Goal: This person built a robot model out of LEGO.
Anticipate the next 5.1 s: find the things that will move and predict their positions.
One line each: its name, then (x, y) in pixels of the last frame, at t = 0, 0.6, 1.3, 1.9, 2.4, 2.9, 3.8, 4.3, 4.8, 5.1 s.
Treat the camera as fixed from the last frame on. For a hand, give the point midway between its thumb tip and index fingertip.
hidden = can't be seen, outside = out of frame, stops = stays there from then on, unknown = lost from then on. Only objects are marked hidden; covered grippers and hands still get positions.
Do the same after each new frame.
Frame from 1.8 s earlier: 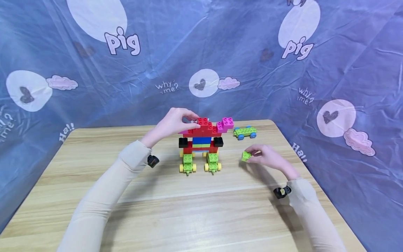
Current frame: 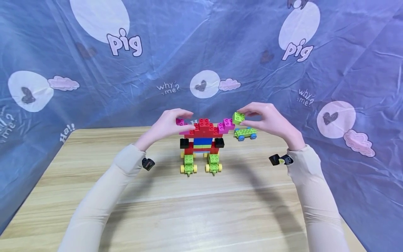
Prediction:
small lime green square brick: (238, 118) (229, 115) (213, 116) (206, 118) (205, 119) stops
left hand: (197, 121) (187, 124) (184, 126) stops
right hand: (244, 119) (235, 116) (217, 117) (210, 118) (208, 120) (207, 119) (207, 120) (207, 120) (207, 120) (211, 121)

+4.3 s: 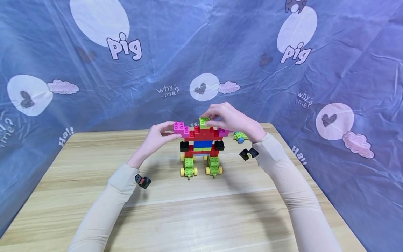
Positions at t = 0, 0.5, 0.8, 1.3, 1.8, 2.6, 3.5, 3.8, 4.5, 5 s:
right hand: (207, 123) (207, 122) (211, 123) (212, 123) (212, 123) (217, 118) (246, 120) (247, 128) (249, 136) (249, 140)

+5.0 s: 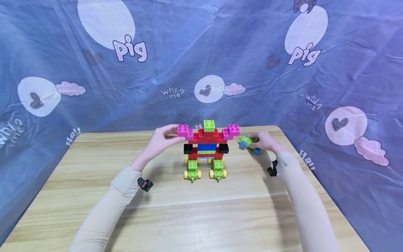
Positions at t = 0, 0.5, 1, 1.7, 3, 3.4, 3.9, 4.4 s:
green car base with blue wheels: (250, 143) (254, 132) (252, 111) (229, 110) (207, 124) stops
right hand: (255, 143) (260, 130) (258, 109) (231, 110) (209, 123) stops

